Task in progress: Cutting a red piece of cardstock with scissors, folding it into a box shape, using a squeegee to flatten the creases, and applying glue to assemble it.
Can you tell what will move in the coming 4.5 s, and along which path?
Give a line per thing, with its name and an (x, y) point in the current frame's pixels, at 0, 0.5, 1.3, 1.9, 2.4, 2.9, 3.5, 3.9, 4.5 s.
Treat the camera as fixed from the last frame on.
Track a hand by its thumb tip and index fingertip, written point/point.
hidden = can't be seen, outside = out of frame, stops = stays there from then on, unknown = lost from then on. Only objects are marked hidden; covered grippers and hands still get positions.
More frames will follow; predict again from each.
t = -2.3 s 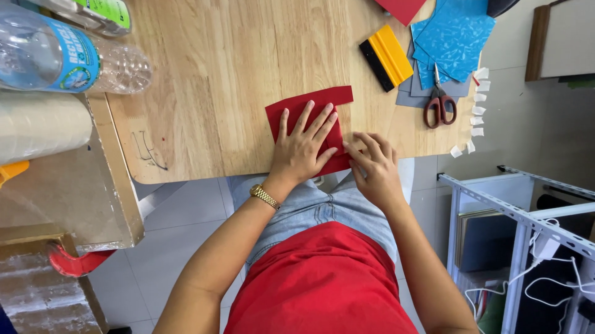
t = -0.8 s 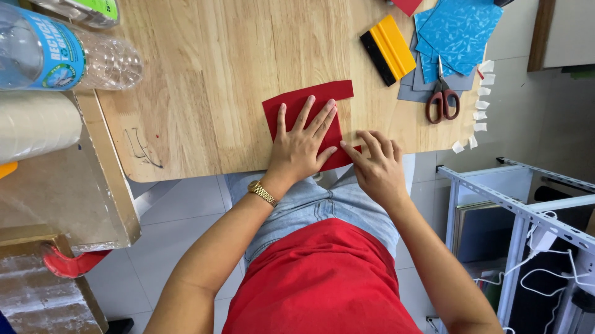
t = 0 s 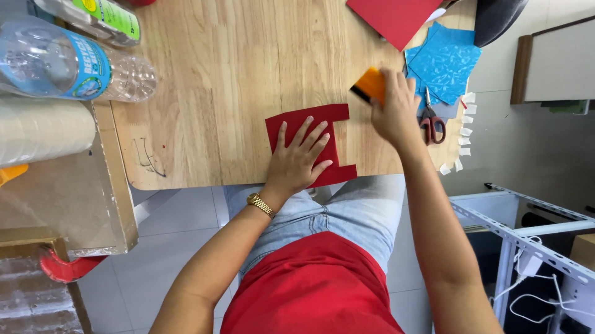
red cardstock box cutout: (310, 147) (306, 143) (307, 144) (307, 144) (307, 144) (309, 146) (315, 150) (281, 123) (308, 166)
yellow squeegee with black edge: (371, 86) (354, 150) (347, 122) (347, 111) (355, 148) (395, 137) stops
left hand: (332, 162)/(328, 136) (332, 161)/(327, 133) (331, 160)/(324, 133) (332, 160)/(321, 133) (332, 162)/(321, 134) (320, 152)/(321, 132) (297, 143)/(274, 104) (289, 162)/(282, 158) (326, 181)/(336, 160)
right hand: (374, 105)/(378, 76) (343, 163)/(344, 138) (336, 131)/(345, 111) (333, 121)/(348, 99) (343, 154)/(357, 129) (329, 172)/(351, 144) (369, 164)/(372, 159) (346, 184)/(342, 181) (337, 165)/(340, 156)

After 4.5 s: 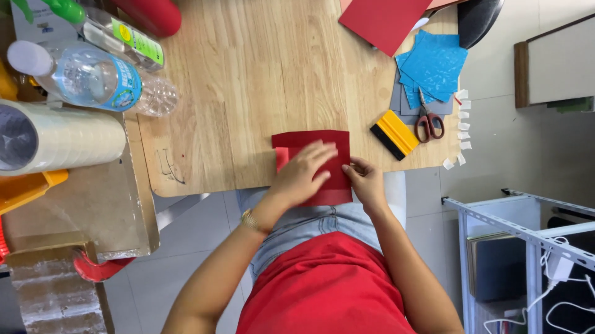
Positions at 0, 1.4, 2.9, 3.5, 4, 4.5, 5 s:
red cardstock box cutout: (314, 167) (304, 172) (306, 147) stops
left hand: (331, 177)/(339, 156) (342, 168)/(344, 166) (317, 156)/(325, 130) (318, 158)/(328, 133) (316, 157)/(321, 129) (326, 161)/(320, 128) (322, 159)/(320, 128)
right hand: (343, 166)/(345, 158) (337, 175)/(339, 170) (325, 170)/(336, 137) (325, 172)/(335, 139) (312, 177)/(322, 141) (327, 179)/(328, 146) (335, 180)/(331, 160)

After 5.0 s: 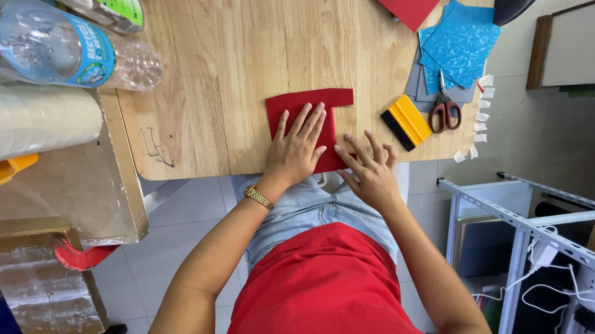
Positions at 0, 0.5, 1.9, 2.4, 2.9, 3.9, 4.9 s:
red cardstock box cutout: (308, 131) (309, 131) (307, 130) (307, 128) (308, 128) (310, 128) (374, 167)
yellow squeegee with black edge: (406, 122) (406, 122) (357, 135) (357, 131) (356, 115) (407, 109) (407, 109)
left hand: (326, 146)/(326, 112) (324, 146)/(336, 119) (331, 150)/(332, 115) (331, 150)/(331, 113) (330, 149)/(329, 111) (292, 153)/(281, 130) (395, 216)/(357, 129)
right hand: (338, 169)/(335, 148) (335, 172)/(334, 148) (345, 148)/(343, 118) (342, 147)/(340, 123) (338, 123)/(347, 100) (335, 139)/(340, 115) (365, 154)/(368, 135)

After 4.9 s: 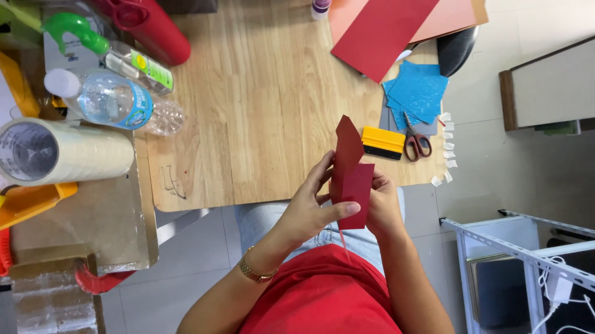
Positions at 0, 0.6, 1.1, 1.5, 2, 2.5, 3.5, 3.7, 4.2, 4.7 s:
red cardstock box cutout: (350, 182) (348, 194) (341, 174) (352, 188) (343, 188) (348, 226) (345, 187) (353, 205) (363, 239) (372, 243)
left hand: (363, 212)/(333, 152) (358, 224)/(334, 155) (359, 218)/(311, 141) (357, 236)/(351, 166) (352, 230)/(350, 173) (341, 272)/(363, 203) (359, 233)/(332, 175) (370, 235)/(363, 185) (352, 217)/(365, 199) (345, 220)/(354, 213)
right hand: (344, 175)/(345, 160) (351, 178)/(348, 164) (420, 215)/(392, 181) (401, 217)/(398, 196) (395, 215)/(398, 182) (404, 260)/(385, 239) (392, 220)/(397, 194) (373, 225)/(375, 211) (370, 220)/(372, 207) (393, 215)/(402, 207)

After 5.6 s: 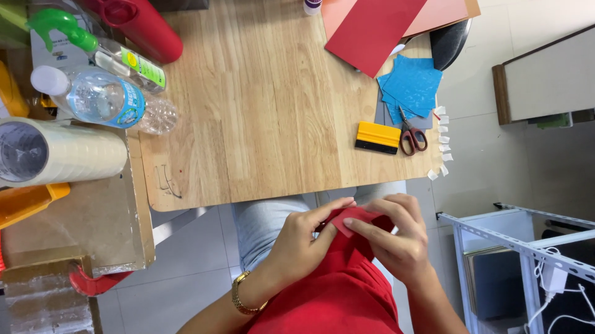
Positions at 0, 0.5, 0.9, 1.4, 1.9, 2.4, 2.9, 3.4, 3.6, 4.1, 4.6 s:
red cardstock box cutout: (355, 237) (351, 244) (347, 248) (347, 246) (353, 246) (351, 237) (335, 210) (293, 140) stops
left hand: (338, 223)/(354, 202) (354, 261)/(362, 236) (358, 262)/(359, 245) (356, 254)/(356, 238) (365, 272)/(362, 229) (334, 230)/(352, 199) (339, 167)/(342, 166) (305, 165)/(314, 141) (306, 167)/(321, 139) (305, 170)/(324, 139) (307, 174)/(324, 136)
right hand: (358, 220)/(347, 218) (362, 250)/(353, 262) (385, 269)/(383, 254) (362, 266)/(365, 248) (373, 260)/(376, 245) (352, 224)/(359, 203) (358, 170)/(358, 159) (320, 148)/(325, 136) (325, 153)/(326, 139) stops

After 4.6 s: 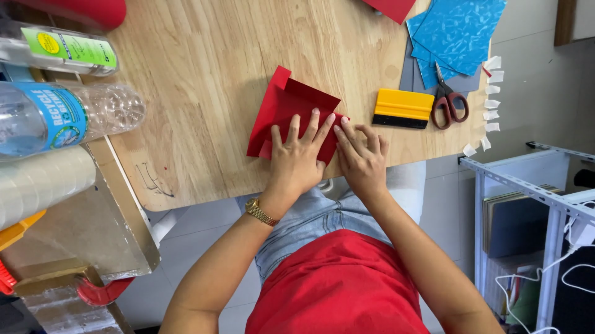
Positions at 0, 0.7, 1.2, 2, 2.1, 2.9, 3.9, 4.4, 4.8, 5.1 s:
red cardstock box cutout: (295, 120) (295, 118) (299, 127) (299, 132) (300, 132) (300, 136) (301, 132) (301, 133) (301, 141) (291, 143)
left hand: (314, 164)/(333, 118) (317, 164)/(338, 115) (311, 164)/(322, 116) (309, 164)/(323, 140) (318, 166)/(325, 143) (323, 155)/(321, 141) (326, 154)/(323, 136) (324, 158)/(324, 134) (313, 172)/(311, 145) (302, 194)/(286, 162)
right hand: (340, 142)/(335, 127) (340, 141)/(340, 122) (335, 180)/(331, 159) (334, 162)/(338, 163) (336, 159)/(342, 162) (337, 166)/(329, 159) (330, 181)/(328, 162) (338, 186)/(328, 162) (339, 189)/(332, 163) (335, 184)/(333, 167)

